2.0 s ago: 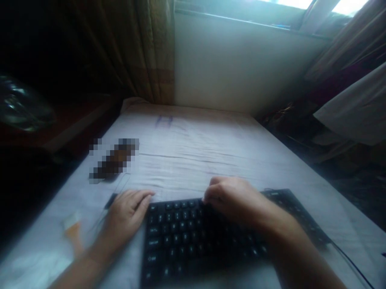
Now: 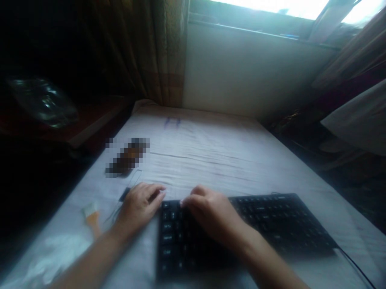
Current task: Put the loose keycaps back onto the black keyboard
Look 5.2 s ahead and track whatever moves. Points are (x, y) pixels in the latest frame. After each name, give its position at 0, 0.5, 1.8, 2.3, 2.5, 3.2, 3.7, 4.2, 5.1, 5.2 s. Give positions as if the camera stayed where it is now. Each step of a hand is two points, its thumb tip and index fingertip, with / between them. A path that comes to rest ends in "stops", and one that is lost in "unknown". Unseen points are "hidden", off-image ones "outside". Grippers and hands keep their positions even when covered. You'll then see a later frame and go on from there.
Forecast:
small pale pink cleaning brush: (183, 202) (203, 201) (167, 204) (165, 205) (163, 211) (176, 214) (188, 215) (194, 210) (225, 214) (223, 213)
right hand: (188, 203)/(181, 205) (209, 201)/(202, 205) (173, 207)/(170, 209) (170, 213)/(166, 213) (169, 218)/(163, 218) (180, 218)/(174, 220) (194, 219)/(186, 219) (202, 214)/(191, 211) (230, 220)/(215, 211) (226, 216)/(214, 210)

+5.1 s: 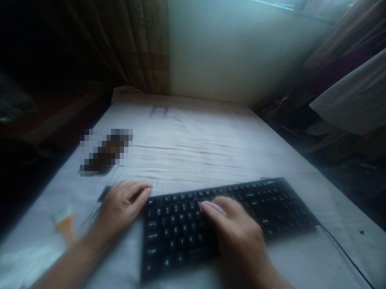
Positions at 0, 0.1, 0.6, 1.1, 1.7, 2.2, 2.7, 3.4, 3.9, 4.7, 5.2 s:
small pale pink cleaning brush: (213, 206) (211, 206) (203, 204) (197, 207) (218, 201) (210, 204) (229, 198) (237, 195) (250, 190) (250, 189) (243, 189)
left hand: (150, 192)/(150, 190) (150, 191)/(150, 189) (149, 192)/(150, 191) (150, 191)/(151, 190) (151, 192)/(151, 190) (151, 192)/(150, 190) (151, 192)/(150, 190) (152, 194)/(150, 192) (147, 202)/(148, 197) (158, 249)/(170, 196) (152, 221)/(169, 177)
right hand: (218, 212)/(203, 204) (214, 209)/(202, 203) (204, 207)/(194, 203) (199, 209)/(190, 206) (222, 205)/(209, 200) (212, 205)/(202, 205) (233, 202)/(217, 197) (240, 199)/(225, 195) (254, 198)/(236, 189) (253, 195)/(237, 189) (248, 195)/(232, 189)

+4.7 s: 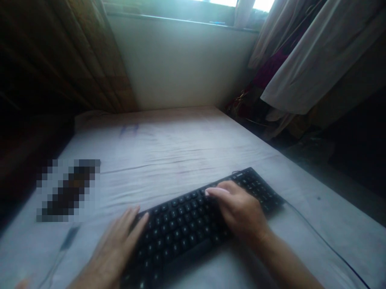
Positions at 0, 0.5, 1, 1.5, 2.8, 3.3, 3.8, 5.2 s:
small pale pink cleaning brush: (217, 190) (210, 193) (202, 190) (202, 193) (218, 189) (223, 185) (239, 175) (240, 177)
left hand: (139, 283)/(143, 220) (131, 252)/(141, 199) (136, 210)/(141, 195) (129, 204)/(137, 199) (126, 205)/(134, 199) stops
right hand: (220, 196)/(207, 193) (216, 197)/(202, 195) (203, 194)/(196, 193) (204, 194)/(197, 193) (222, 194)/(210, 191) (226, 191)/(215, 188) (245, 180)/(234, 177) (243, 183)/(231, 181)

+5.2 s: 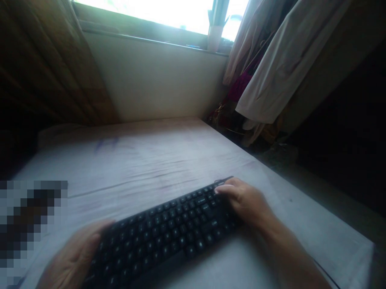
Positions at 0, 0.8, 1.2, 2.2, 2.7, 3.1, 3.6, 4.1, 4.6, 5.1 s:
small pale pink cleaning brush: (222, 188) (226, 186) (228, 185) (235, 182) (239, 183) (229, 186) (240, 183) (238, 187) (241, 188) (231, 195)
right hand: (225, 194)/(214, 192) (231, 191)/(220, 191) (235, 189)/(224, 188) (240, 186)/(231, 184) (243, 185)/(238, 185) (238, 189)/(228, 189) (242, 184)/(238, 184) (244, 190)/(236, 189) (246, 190)/(241, 190) (240, 195)/(230, 197)

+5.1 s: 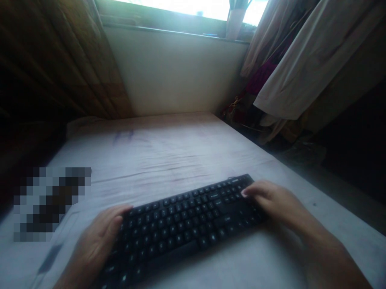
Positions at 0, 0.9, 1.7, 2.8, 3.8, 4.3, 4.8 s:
small pale pink cleaning brush: (245, 193) (226, 198) (228, 196) (220, 201) (220, 201) (196, 212) (207, 210)
left hand: (121, 220)/(128, 210) (121, 220)/(129, 211) (121, 218)/(129, 210) (121, 218)/(130, 211) (120, 218)/(128, 211) (116, 218)/(128, 223) (117, 221)/(127, 223)
right hand: (255, 194)/(244, 195) (237, 199)/(226, 202) (237, 198)/(226, 201) (230, 202)/(220, 205) (229, 202)/(219, 205) (207, 219)/(194, 216) (218, 215)/(205, 213)

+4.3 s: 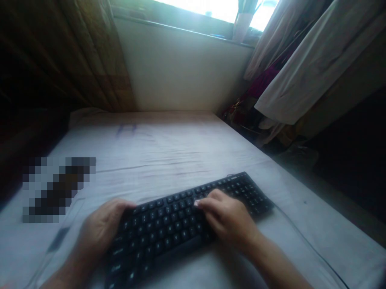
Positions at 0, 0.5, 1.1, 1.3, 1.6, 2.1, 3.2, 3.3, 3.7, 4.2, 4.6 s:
small pale pink cleaning brush: (198, 202) (208, 202) (194, 207) (197, 206) (206, 202) (185, 210) (179, 214) (174, 214) (182, 211) (179, 214) (172, 216)
left hand: (124, 204)/(133, 210) (124, 206)/(132, 210) (126, 206)/(132, 210) (126, 205)/(133, 209) (127, 204)/(134, 209) (128, 203)/(133, 210) (121, 201)/(124, 198) (121, 201)/(124, 198) (119, 202)/(123, 195) stops
right hand: (209, 209)/(196, 206) (218, 206)/(206, 204) (203, 212)/(192, 209) (208, 210)/(196, 208) (218, 206)/(205, 203) (194, 214)/(185, 213) (190, 216)/(179, 216) (185, 217)/(174, 217) (193, 214)/(182, 214) (190, 216)/(178, 216) (176, 218)/(171, 220)

